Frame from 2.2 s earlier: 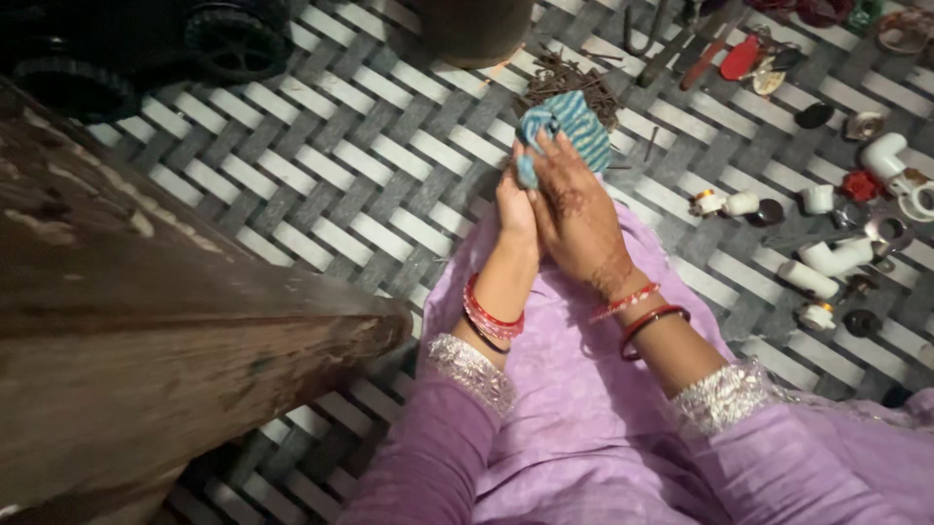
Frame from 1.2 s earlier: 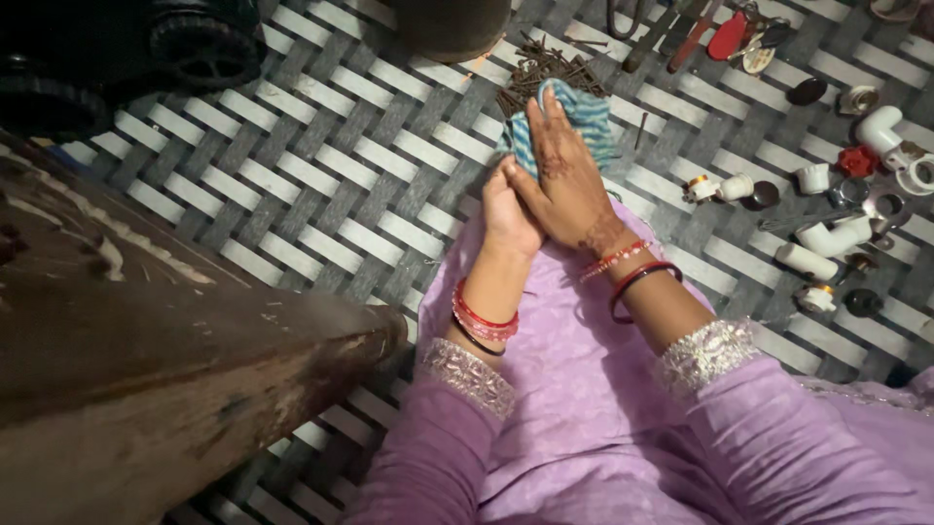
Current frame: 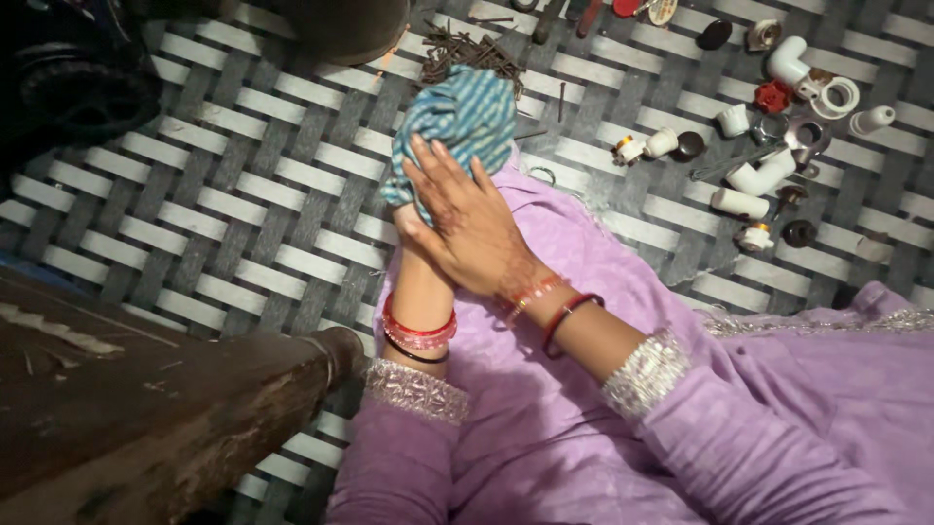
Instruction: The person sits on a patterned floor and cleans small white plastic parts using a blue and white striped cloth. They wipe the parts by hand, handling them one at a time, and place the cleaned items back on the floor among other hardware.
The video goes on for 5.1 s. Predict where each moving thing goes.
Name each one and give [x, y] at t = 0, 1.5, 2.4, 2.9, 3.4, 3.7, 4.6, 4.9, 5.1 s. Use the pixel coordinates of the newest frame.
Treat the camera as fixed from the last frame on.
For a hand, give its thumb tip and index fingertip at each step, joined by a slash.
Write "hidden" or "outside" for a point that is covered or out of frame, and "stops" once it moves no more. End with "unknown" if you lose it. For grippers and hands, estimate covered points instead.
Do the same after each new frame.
blue and white striped cloth: [460, 124] [504, 128] [494, 134] [582, 138] [521, 159] [516, 149] [515, 161] [513, 152] [518, 158]
long white plastic cylinder with yellow tip: hidden hidden [433, 141] [448, 165] hidden hidden hidden hidden hidden
left hand: [460, 201]/[444, 163] [426, 144]/[448, 124] [412, 133]/[433, 105] [416, 132]/[443, 99] [426, 135]/[445, 99] [420, 142]/[439, 97] [413, 139]/[435, 108] stops
right hand: [406, 225]/[406, 160] [452, 174]/[450, 126] [492, 181]/[493, 156] [512, 141]/[518, 127] [435, 251]/[441, 177] [423, 222]/[425, 144] [427, 291]/[447, 190] [416, 249]/[419, 164] [425, 217]/[432, 133]

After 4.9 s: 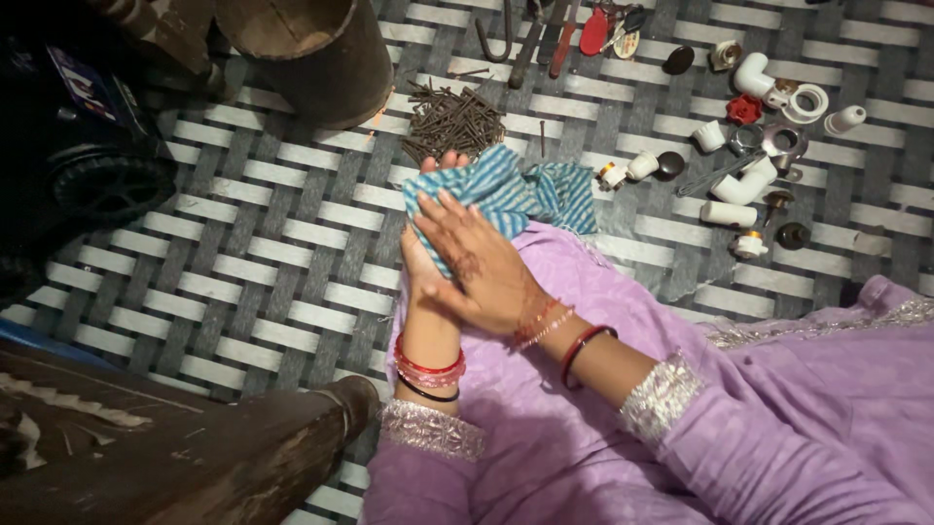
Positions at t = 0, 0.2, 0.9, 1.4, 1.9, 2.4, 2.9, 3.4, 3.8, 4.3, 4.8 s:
blue and white striped cloth: [499, 193] [504, 198] [508, 193] [518, 194] [534, 200] [537, 195] [540, 195] [521, 193] [536, 194] [550, 196] [542, 203]
long white plastic cylinder with yellow tip: hidden hidden hidden [449, 227] [460, 214] [467, 217] [463, 207] [467, 205] [470, 204] [487, 195] [523, 208]
left hand: [411, 190]/[429, 161] [413, 192]/[431, 160] [413, 189]/[441, 160] [390, 193]/[444, 159] [451, 191]/[447, 158] [390, 193]/[449, 157] [444, 184]/[458, 156] [445, 181]/[465, 157] [433, 179]/[455, 153] [439, 184]/[459, 157] [515, 202]/[495, 167]
right hand: [420, 291]/[415, 213] [425, 261]/[423, 185] [423, 279]/[415, 211] [457, 269]/[459, 213] [497, 241]/[500, 235] [469, 246]/[469, 189] [487, 226]/[486, 219] [460, 252]/[454, 214] [489, 234]/[489, 207] [489, 208]/[499, 202] [546, 189]/[522, 202]

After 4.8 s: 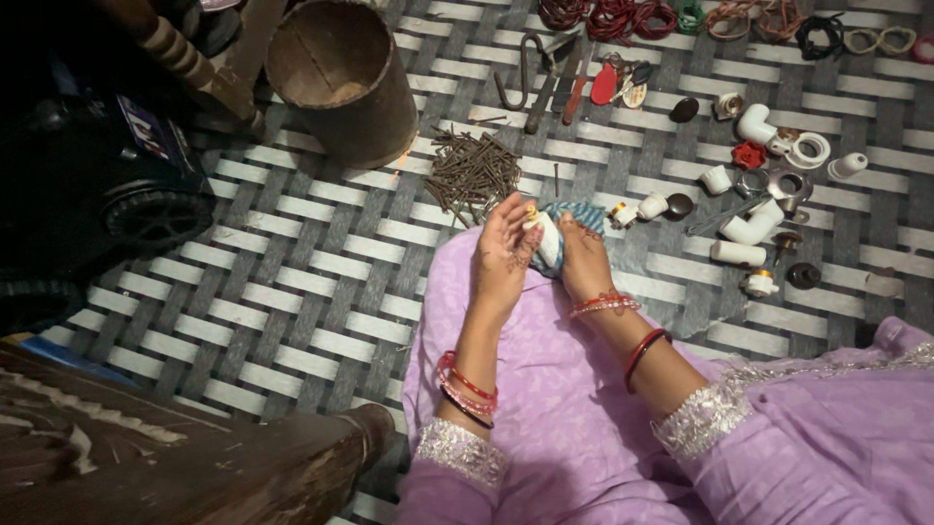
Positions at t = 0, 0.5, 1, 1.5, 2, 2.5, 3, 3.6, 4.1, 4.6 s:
blue and white striped cloth: [562, 229] [576, 224] [557, 228] [571, 223] [553, 223] [550, 224] [572, 212] [580, 221] stops
long white plastic cylinder with yellow tip: [544, 233] [526, 222] [494, 217] [506, 213] [509, 217] [501, 210] [527, 232] [512, 238] [499, 233] [506, 228]
left hand: [538, 228]/[519, 194] [552, 228]/[543, 210] [502, 209]/[497, 191] [482, 211]/[503, 206] [483, 211]/[506, 209] [517, 213]/[510, 200] [541, 235]/[531, 204] [526, 230]/[523, 209] [497, 219]/[515, 218] [504, 215]/[516, 213]
right hand: [566, 215]/[542, 227] [548, 225]/[532, 220] [580, 213]/[574, 222] [515, 241]/[524, 211] [516, 240]/[525, 221] [561, 217]/[565, 219] [536, 208]/[530, 214] [513, 219]/[504, 219] [497, 228]/[484, 225] [505, 232]/[494, 215]

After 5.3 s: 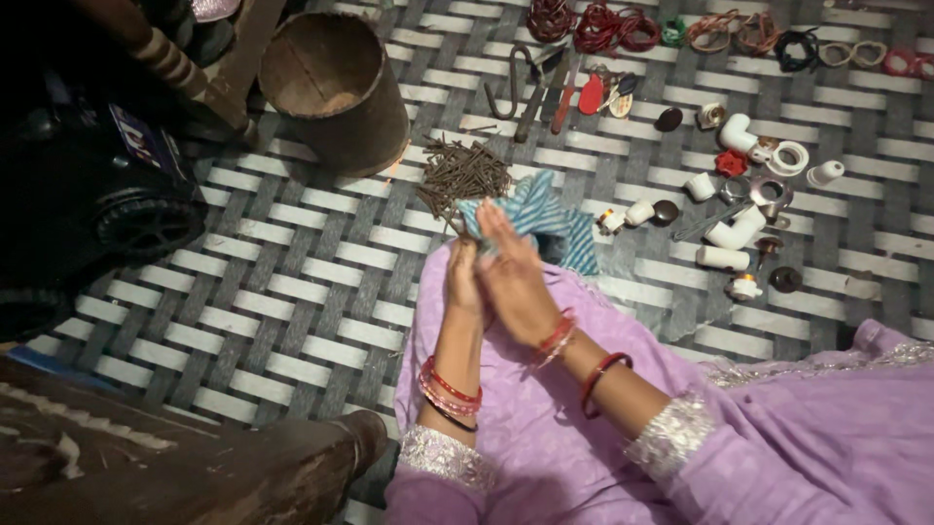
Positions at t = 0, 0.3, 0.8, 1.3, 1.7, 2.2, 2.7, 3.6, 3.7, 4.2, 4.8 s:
blue and white striped cloth: [540, 219] [538, 243] [538, 234] [535, 236] [520, 238] [544, 231] [535, 235] [558, 232] [561, 231] [564, 245] [538, 231]
long white plastic cylinder with yellow tip: [481, 231] [474, 227] [459, 223] [447, 229] [437, 234] [446, 222] [447, 223] [526, 229] [528, 226] [536, 245] [492, 228]
left hand: [463, 233]/[482, 213] [451, 224]/[482, 206] [444, 230]/[470, 218] [440, 225]/[478, 203] [410, 232]/[444, 214] [438, 230]/[479, 202] [430, 226]/[457, 204] [533, 239]/[512, 233] [539, 236]/[516, 230] [546, 257]/[531, 226] [517, 242]/[500, 224]
right hand: [484, 257]/[482, 207] [471, 330]/[481, 257] [458, 314]/[463, 244] [450, 297]/[462, 225] [445, 352]/[454, 266] [455, 289]/[479, 216] [461, 310]/[472, 248] [565, 235]/[551, 226] [555, 240]/[544, 227] [583, 229]/[556, 232] [539, 233]/[525, 226]

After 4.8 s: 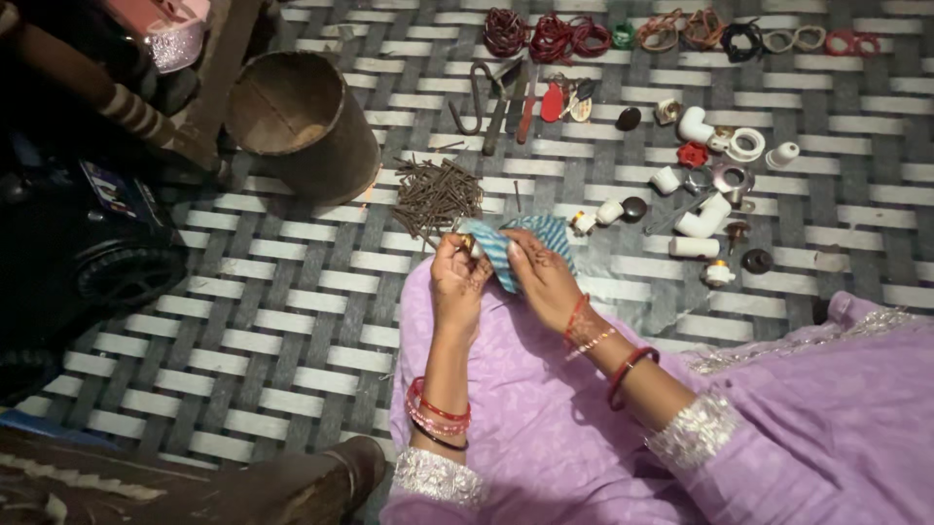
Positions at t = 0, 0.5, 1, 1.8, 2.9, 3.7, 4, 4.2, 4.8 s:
blue and white striped cloth: [514, 244] [508, 247] [515, 260] [538, 243] [547, 251] [600, 194] [629, 186] [628, 194] [628, 186]
long white plastic cylinder with yellow tip: [468, 245] [484, 255] [480, 258] [462, 255] [520, 210] [593, 127] [573, 122] [584, 107] [612, 66]
left hand: [495, 256]/[476, 240] [496, 248]/[497, 252] [478, 249]/[480, 248] [455, 249]/[463, 237] [531, 200]/[523, 197] [614, 128]/[591, 105] [596, 127]/[573, 101] [603, 116]/[589, 86] [622, 71]/[620, 44]
right hand: [514, 245]/[501, 239] [517, 230]/[521, 245] [500, 240]/[509, 240] [483, 248]/[493, 244] [544, 184]/[530, 218] [626, 125]/[627, 150] [688, 112]/[682, 136] [721, 104]/[711, 119] [690, 103]/[687, 106]

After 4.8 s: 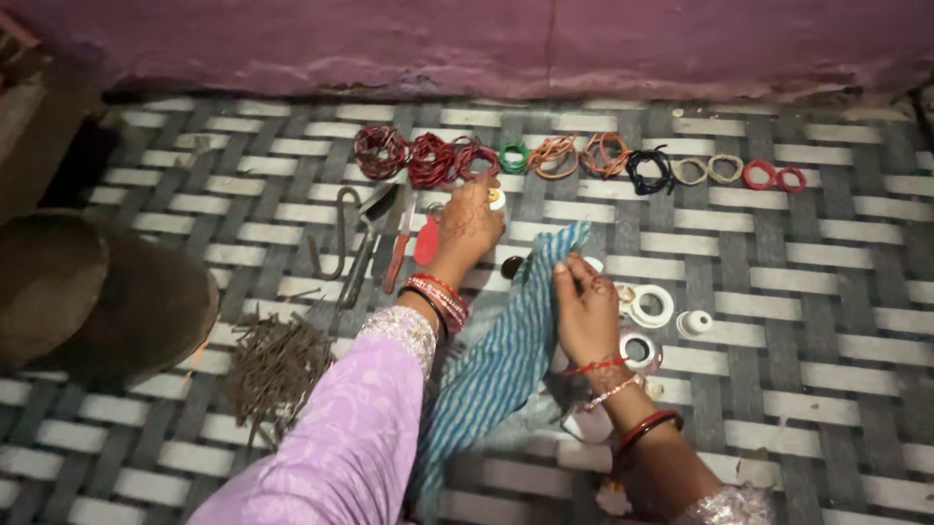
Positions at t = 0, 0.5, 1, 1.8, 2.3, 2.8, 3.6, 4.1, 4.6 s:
blue and white striped cloth: [499, 357] [500, 334] [467, 372] [328, 455] [294, 480] [357, 473] [457, 468] [463, 479] [447, 469]
long white plastic cylinder with yellow tip: [495, 200] [512, 216] [519, 206] [519, 206] [519, 206] [519, 206] [519, 206] hidden hidden
short white plastic valve with yellow tip: [449, 401] [449, 401] [449, 401] [449, 401] [449, 401] [449, 401] [449, 401] [446, 413] [443, 426]
left hand: [500, 212]/[495, 184] [517, 233]/[509, 194] [496, 274]/[471, 200] [300, 452]/[262, 419] [279, 475]/[235, 440] [280, 478]/[251, 452] [430, 469]/[411, 448] [452, 440]/[443, 403] [445, 434]/[442, 416]
right hand: [562, 268]/[563, 263] [547, 260]/[551, 251] [533, 293]/[528, 305] [329, 459]/[332, 466] [279, 490]/[275, 488] [393, 460]/[389, 467] [502, 456]/[503, 464] [486, 459]/[481, 436] [469, 470]/[467, 445]

